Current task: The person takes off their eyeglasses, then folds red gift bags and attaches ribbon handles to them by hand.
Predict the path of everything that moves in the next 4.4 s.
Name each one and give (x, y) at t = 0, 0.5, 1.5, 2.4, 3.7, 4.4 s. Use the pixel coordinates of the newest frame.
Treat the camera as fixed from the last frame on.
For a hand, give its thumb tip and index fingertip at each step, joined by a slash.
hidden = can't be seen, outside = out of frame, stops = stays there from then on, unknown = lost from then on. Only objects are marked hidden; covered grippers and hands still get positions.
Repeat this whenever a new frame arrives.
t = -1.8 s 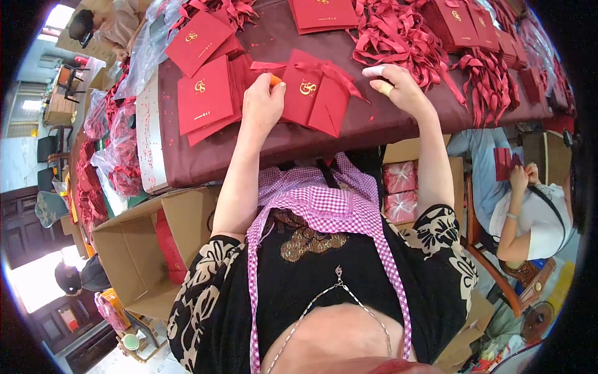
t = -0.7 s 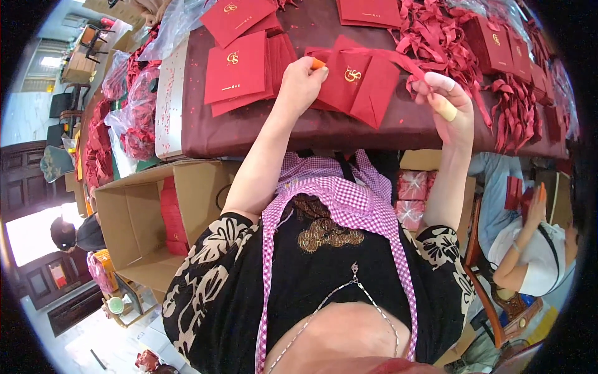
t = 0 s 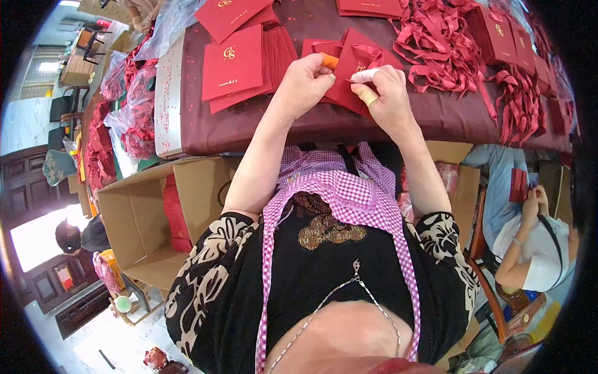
red gift bag with gold logo: (363, 69) (359, 67) (363, 57) (366, 67) (383, 128) (345, 132)
red ribbon handle: (367, 53) (371, 52) (371, 51) (377, 57) (352, 81) (322, 69)
left hand: (334, 78)/(340, 65) (335, 79)/(340, 67) (340, 80)/(340, 66) (349, 85)/(350, 76) (320, 61)/(327, 64) (339, 96)/(348, 87)
right hand: (355, 88)/(358, 81) (356, 86)/(359, 81) (356, 83)/(358, 79) (367, 86)/(368, 83) (394, 116)/(397, 113) (358, 85)/(340, 65)

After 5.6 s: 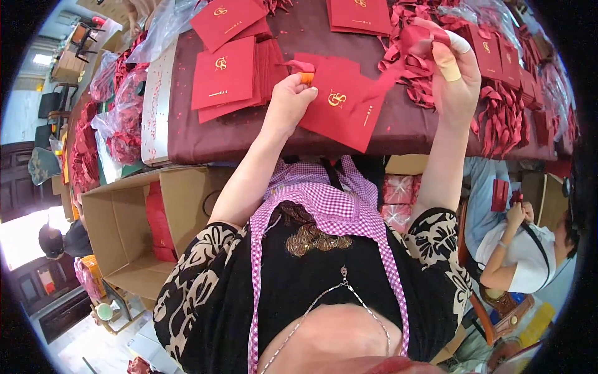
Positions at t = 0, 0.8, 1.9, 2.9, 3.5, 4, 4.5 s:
red gift bag with gold logo: (343, 105) (341, 108) (340, 113) (345, 120) (352, 123) stops
red ribbon handle: (299, 65) (305, 67) (313, 63) (329, 65) (332, 64) (319, 90) (327, 89)
red ribbon handle: (406, 54) (347, 91) (337, 83) hidden (356, 93) (367, 103) (372, 104)
left hand: (318, 90)/(319, 77) (318, 92)/(318, 82) (322, 95)/(324, 79) (327, 88)/(334, 79) (335, 91)/(333, 88) (310, 70)/(308, 59) (325, 78)/(319, 69)
right hand: (437, 46)/(433, 29) (356, 93)/(354, 84) (342, 85)/(346, 84) (349, 90)/(351, 88) (357, 81)/(352, 70) (362, 84)/(360, 80) (363, 83)/(362, 79)

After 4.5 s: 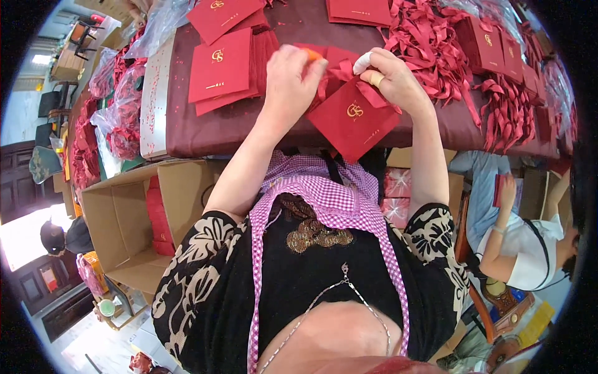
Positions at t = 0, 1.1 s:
left hand: (324, 69)/(317, 60) (326, 103)/(320, 97)
right hand: (363, 74)/(361, 70) (383, 71)/(399, 75)

